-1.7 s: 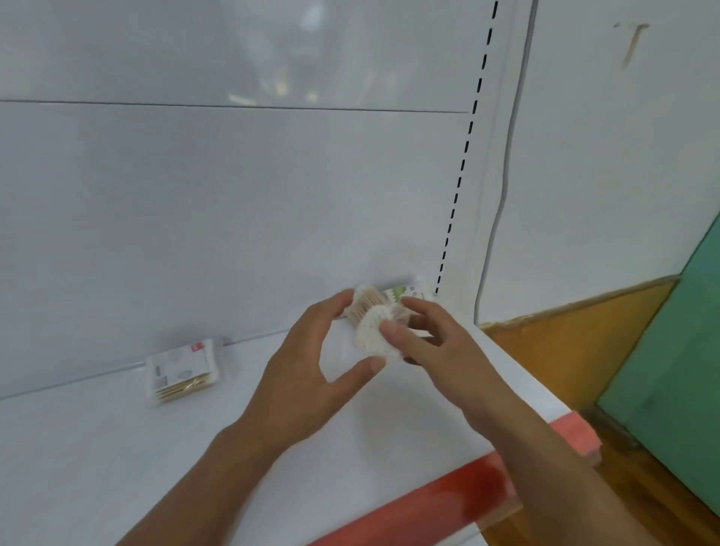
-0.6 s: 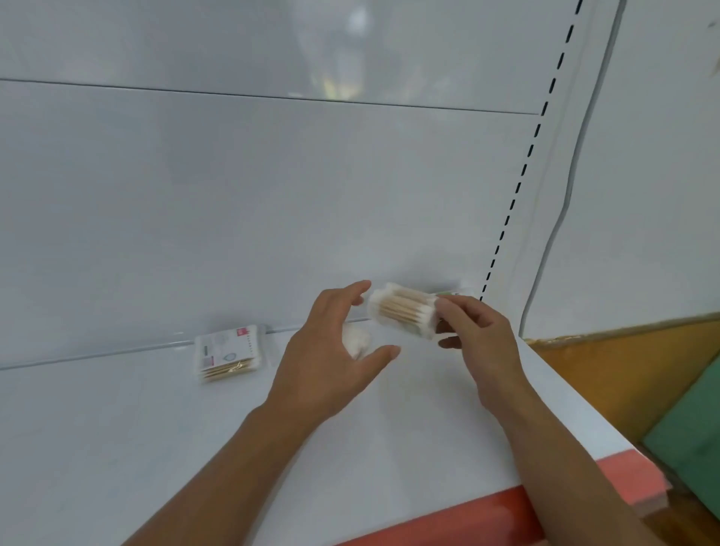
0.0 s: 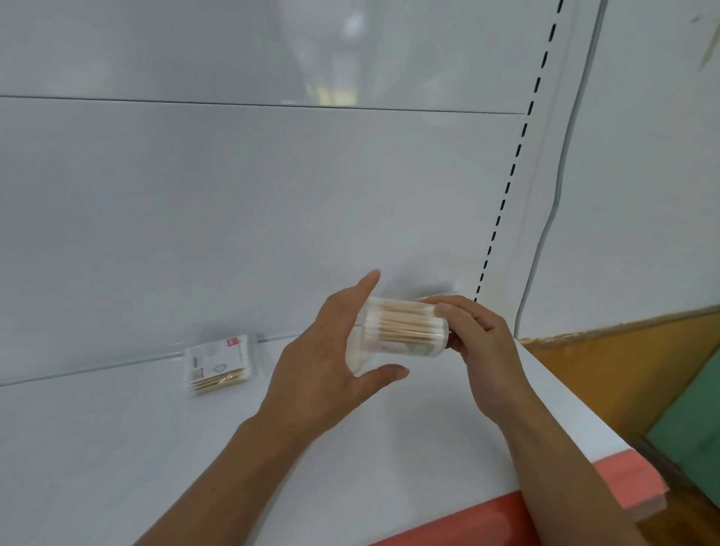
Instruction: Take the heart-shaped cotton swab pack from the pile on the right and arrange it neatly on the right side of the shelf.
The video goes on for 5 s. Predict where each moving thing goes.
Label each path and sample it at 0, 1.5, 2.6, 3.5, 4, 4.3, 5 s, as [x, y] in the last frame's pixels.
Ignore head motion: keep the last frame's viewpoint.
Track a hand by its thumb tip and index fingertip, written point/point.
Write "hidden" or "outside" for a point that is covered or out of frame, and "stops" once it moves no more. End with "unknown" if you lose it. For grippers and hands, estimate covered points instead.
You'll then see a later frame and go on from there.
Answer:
heart-shaped cotton swab pack: [356, 351] outside hidden hidden hidden hidden outside
heart-shaped cotton swab pack: [404, 328] outside hidden hidden hidden outside outside
heart-shaped cotton swab pack: hidden [130, 446] outside outside outside stops
left hand: [411, 374]/[378, 269] [9, 323]/outside unknown
right hand: [438, 309]/[415, 309] [104, 424]/[133, 406] outside outside unknown

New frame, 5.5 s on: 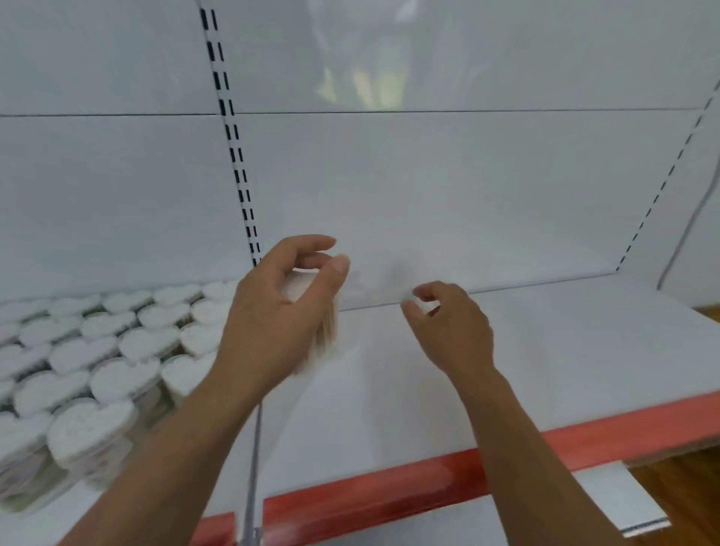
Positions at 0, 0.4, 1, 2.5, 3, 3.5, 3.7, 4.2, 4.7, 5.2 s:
heart-shaped cotton swab pack: [313, 315] [397, 307] [87, 412] hidden hidden outside outside [171, 457] [167, 439] [165, 425]
flat cotton swab bag with red logo: [419, 302] [445, 305] [291, 264] outside hidden hidden hidden hidden hidden hidden
left hand: [345, 257]/[338, 244] [425, 278]/[421, 264] [166, 385]/[138, 326] unknown
right hand: [403, 299]/[411, 290] [450, 300]/[470, 305] [288, 249]/[301, 234] outside outside outside outside [143, 487]/[176, 422] [144, 471]/[182, 414] [136, 455]/[182, 389]

